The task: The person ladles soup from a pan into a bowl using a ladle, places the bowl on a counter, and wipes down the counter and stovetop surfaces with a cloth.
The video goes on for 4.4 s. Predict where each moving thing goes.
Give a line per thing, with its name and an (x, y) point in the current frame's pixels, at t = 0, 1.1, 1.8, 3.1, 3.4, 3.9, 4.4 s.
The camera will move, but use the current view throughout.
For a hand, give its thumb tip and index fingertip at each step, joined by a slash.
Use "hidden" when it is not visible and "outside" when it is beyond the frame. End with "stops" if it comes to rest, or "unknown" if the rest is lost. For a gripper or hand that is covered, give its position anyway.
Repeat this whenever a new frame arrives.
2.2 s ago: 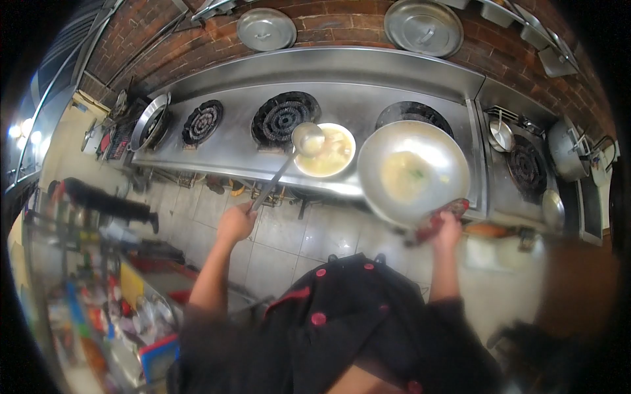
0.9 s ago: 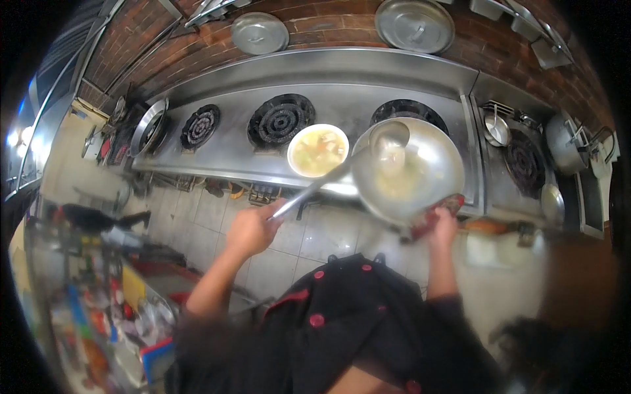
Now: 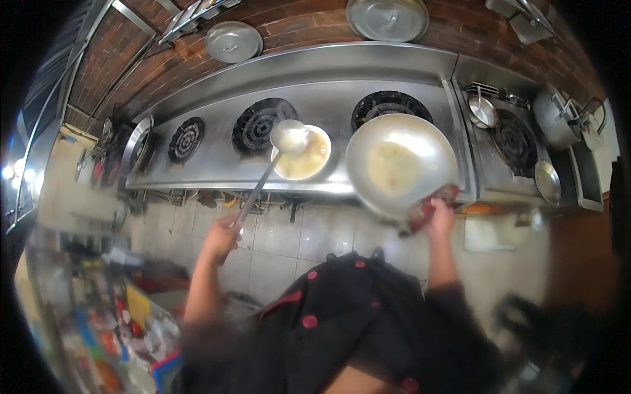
long metal ladle: (276, 160) (348, 109) (223, 146) (226, 157) stops
steel wok: (401, 166) (396, 117) stops
white soup bowl: (302, 154) (302, 154) (302, 154) (299, 153) (291, 156) (255, 217) (250, 352)
red pot-holder cloth: (430, 208) (422, 149) (447, 161) stops
left hand: (242, 225)/(241, 217) (313, 187)/(310, 176) (240, 189)/(241, 186) (296, 314)/(296, 317) (330, 330)/(328, 333) (334, 340)/(337, 338) (331, 393)/(328, 390)
right hand: (433, 200)/(436, 195) (426, 138)/(426, 138) (376, 222)/(375, 219) (325, 161)/(322, 160) (321, 158)/(319, 157) (286, 197)/(284, 197) (260, 327)/(259, 327)

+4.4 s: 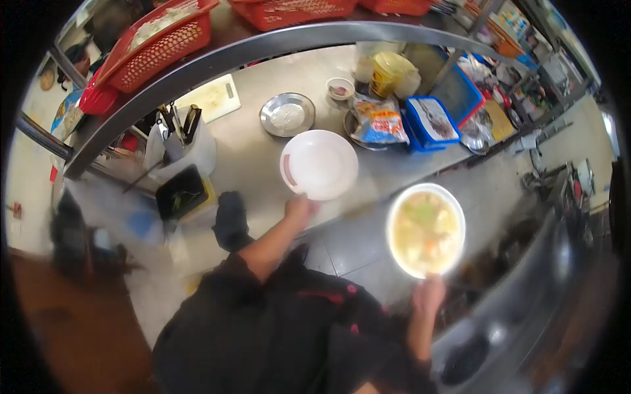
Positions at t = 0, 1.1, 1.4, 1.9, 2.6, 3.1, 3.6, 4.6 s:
white soup bowl: (426, 230) (289, 107) (286, 116) stops
white plate with red mark: (319, 164) (287, 133) stops
dark wiping cloth: (232, 221) (234, 213) (236, 215) (240, 221) (243, 219) (244, 225) (252, 205) hidden
left hand: (305, 193)/(311, 195) (243, 209)/(242, 201) (239, 217)/(237, 203) (239, 229)/(240, 218) (250, 231)/(248, 221) (238, 233)/(240, 227) (250, 200)/(249, 189) (261, 194)/(259, 185)
right hand: (429, 274)/(429, 269) (302, 125)/(300, 127) (296, 132)/(295, 137) (302, 312)/(301, 308) outside outside outside/(315, 393) outside

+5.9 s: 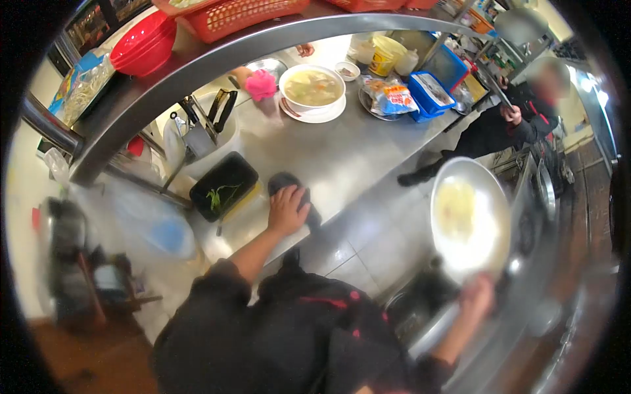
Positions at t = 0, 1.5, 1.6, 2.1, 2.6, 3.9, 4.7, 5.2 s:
steel wok: (470, 221) (376, 83) (375, 81) (374, 81) (359, 91) outside outside outside
red pot-holder cloth: (467, 294) (416, 80) (413, 78) (408, 79) (390, 130) outside outside outside
left hand: (307, 206)/(302, 189) (299, 205)/(295, 188) (299, 204)/(294, 187) (298, 204)/(294, 188) (300, 204)/(296, 187) (270, 343)/(276, 335) (215, 358)/(217, 350) (180, 349)/(177, 342)
right hand: (479, 279)/(480, 273) (415, 72)/(416, 73) (413, 70)/(414, 70) (408, 68)/(410, 69) (394, 115)/(396, 110) outside outside outside

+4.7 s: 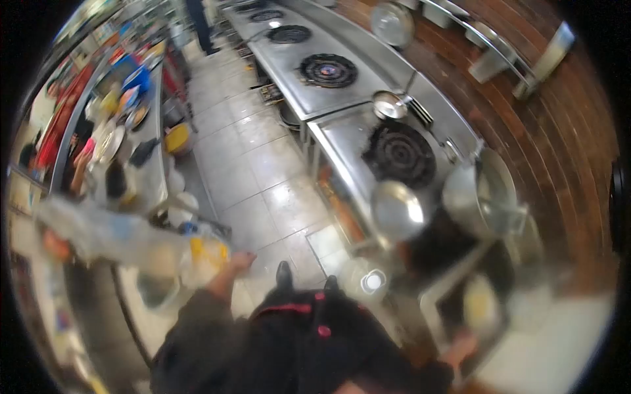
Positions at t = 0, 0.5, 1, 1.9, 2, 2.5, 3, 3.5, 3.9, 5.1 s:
steel wok: (483, 303) (465, 301) hidden hidden hidden hidden hidden hidden hidden hidden
red pot-holder cloth: (440, 279) (459, 294) (299, 196) (159, 41) (143, 14) hidden hidden hidden hidden hidden
left hand: (256, 257)/(253, 257) (248, 300)/(245, 305) (227, 215)/(221, 204) (161, 148)/(158, 153) (160, 152)/(157, 157) (149, 155)/(150, 158) (114, 141)/(121, 141) (112, 114)/(111, 120) (133, 120)/(132, 128) (145, 136)/(136, 140)
right hand: (472, 329)/(470, 328) (472, 292)/(467, 285) (313, 174)/(308, 175) (178, 24)/(175, 28) (160, 7)/(160, 6) unknown

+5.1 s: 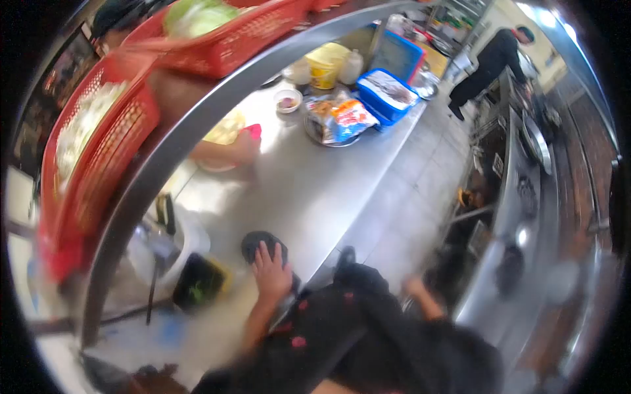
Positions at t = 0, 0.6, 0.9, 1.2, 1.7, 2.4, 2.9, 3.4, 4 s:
dark wiping cloth: (264, 251) (354, 222) (443, 251) (481, 279) (511, 317) (490, 308) (492, 282) (485, 291) (480, 326)
left hand: (292, 264)/(278, 243) (364, 215)/(366, 203) (453, 240)/(457, 236) (474, 269)/(475, 270) (517, 305)/(514, 306) (495, 281)/(494, 279) (489, 278)/(494, 275) (475, 300)/(484, 291) (485, 322)/(495, 312)
right hand: (403, 279)/(406, 280) (419, 263)/(417, 264) (453, 256)/(453, 250) (507, 284)/(505, 282) (519, 325)/(517, 326) (492, 283)/(496, 289) (457, 311)/(456, 314) (405, 322)/(398, 322) (400, 391)/(392, 393)

